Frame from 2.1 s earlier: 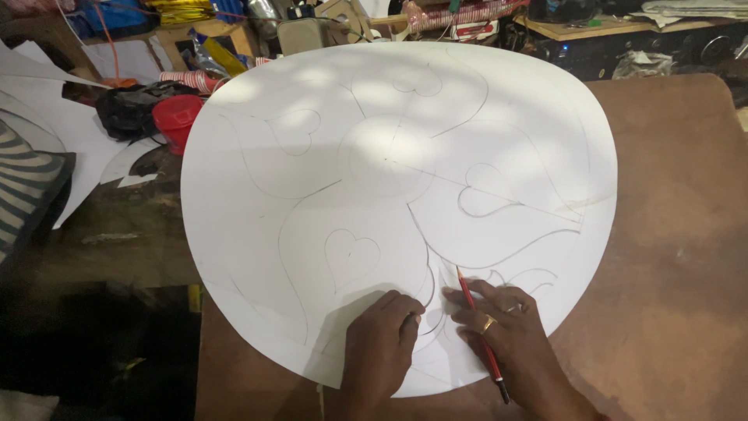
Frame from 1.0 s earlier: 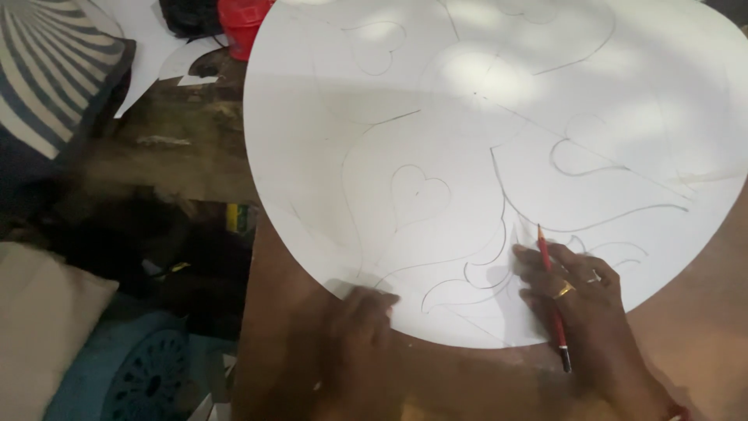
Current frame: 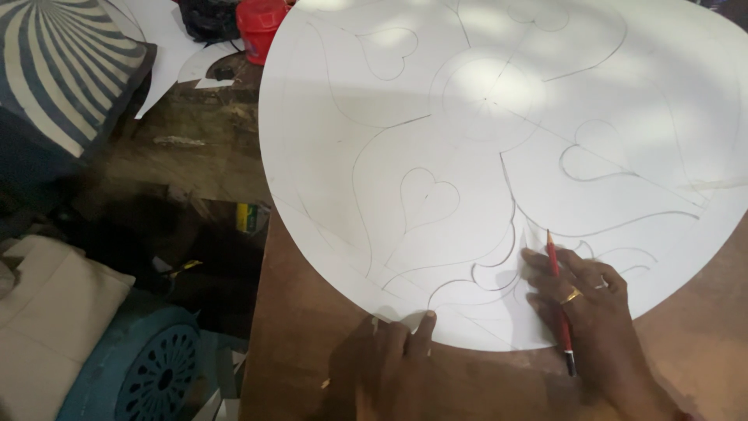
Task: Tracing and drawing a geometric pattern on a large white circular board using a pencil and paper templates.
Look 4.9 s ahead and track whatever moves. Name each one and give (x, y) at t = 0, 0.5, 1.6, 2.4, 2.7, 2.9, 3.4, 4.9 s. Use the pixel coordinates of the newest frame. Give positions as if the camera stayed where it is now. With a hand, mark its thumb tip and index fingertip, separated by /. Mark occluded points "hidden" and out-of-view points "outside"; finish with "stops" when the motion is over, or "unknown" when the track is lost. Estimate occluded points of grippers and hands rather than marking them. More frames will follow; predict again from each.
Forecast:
left hand: (424, 350)/(429, 318) (426, 352)/(428, 315) (408, 350)/(414, 315) (495, 290)/(496, 263) (497, 289)/(499, 269) (495, 289)/(499, 270) (495, 289)/(498, 269) (461, 333)/(465, 310)

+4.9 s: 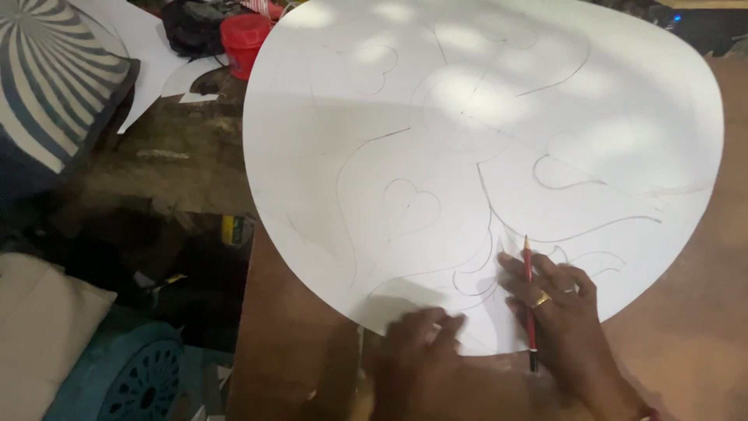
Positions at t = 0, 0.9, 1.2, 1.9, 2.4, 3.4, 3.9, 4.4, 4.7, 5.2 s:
red pencil with black end: (529, 304) (535, 306) (710, 350) (632, 385) (602, 364) (601, 329) (598, 327) (605, 326) (645, 329) (579, 334)
left hand: (447, 336)/(450, 314) (468, 303)/(497, 252) (463, 302)/(498, 252) (465, 304)/(499, 252) (465, 306)/(496, 255) (466, 307)/(495, 256) (464, 309)/(496, 255) stops
right hand: (514, 302)/(506, 280) (516, 309)/(512, 286) (690, 336)/(662, 315) (600, 367)/(597, 342) (566, 349)/(553, 331) (562, 315)/(550, 303) (558, 314)/(547, 303) (563, 313)/(551, 303) (598, 312)/(590, 307) (545, 321)/(536, 311)

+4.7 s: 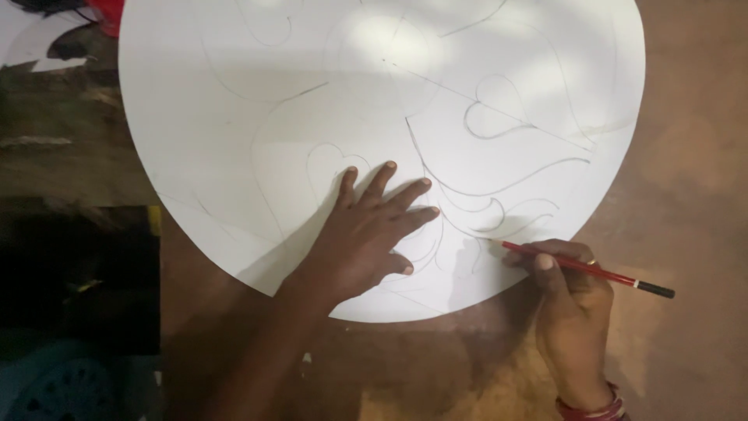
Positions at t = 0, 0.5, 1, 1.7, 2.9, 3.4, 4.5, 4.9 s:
red pencil with black end: (582, 267) (523, 279) (508, 283) (511, 294) (532, 302) (529, 300) (503, 278) (468, 298)
right hand: (539, 255)/(531, 251) (489, 271)/(481, 262) (470, 271)/(467, 263) (477, 288)/(468, 273) (495, 294)/(489, 279) (495, 293)/(487, 279) (465, 272)/(457, 262) (438, 287)/(434, 270)

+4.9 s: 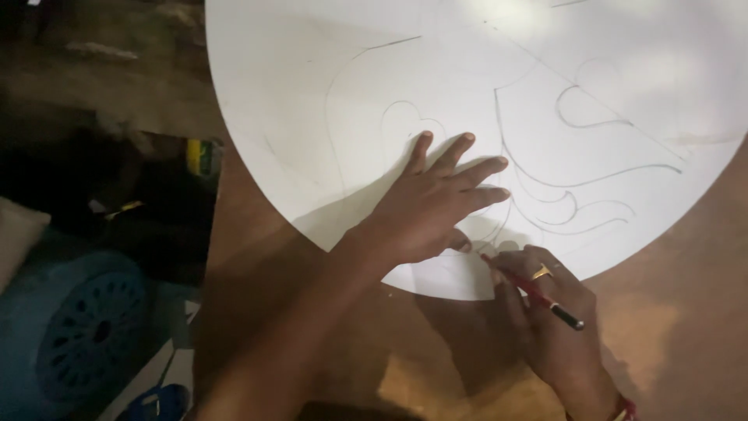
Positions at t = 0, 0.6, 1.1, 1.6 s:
red pencil with black end: (531, 290) (476, 301) (473, 311) (500, 289)
right hand: (499, 273)/(498, 255) (451, 286)/(447, 266) (443, 293)/(435, 272) (491, 281)/(483, 252)

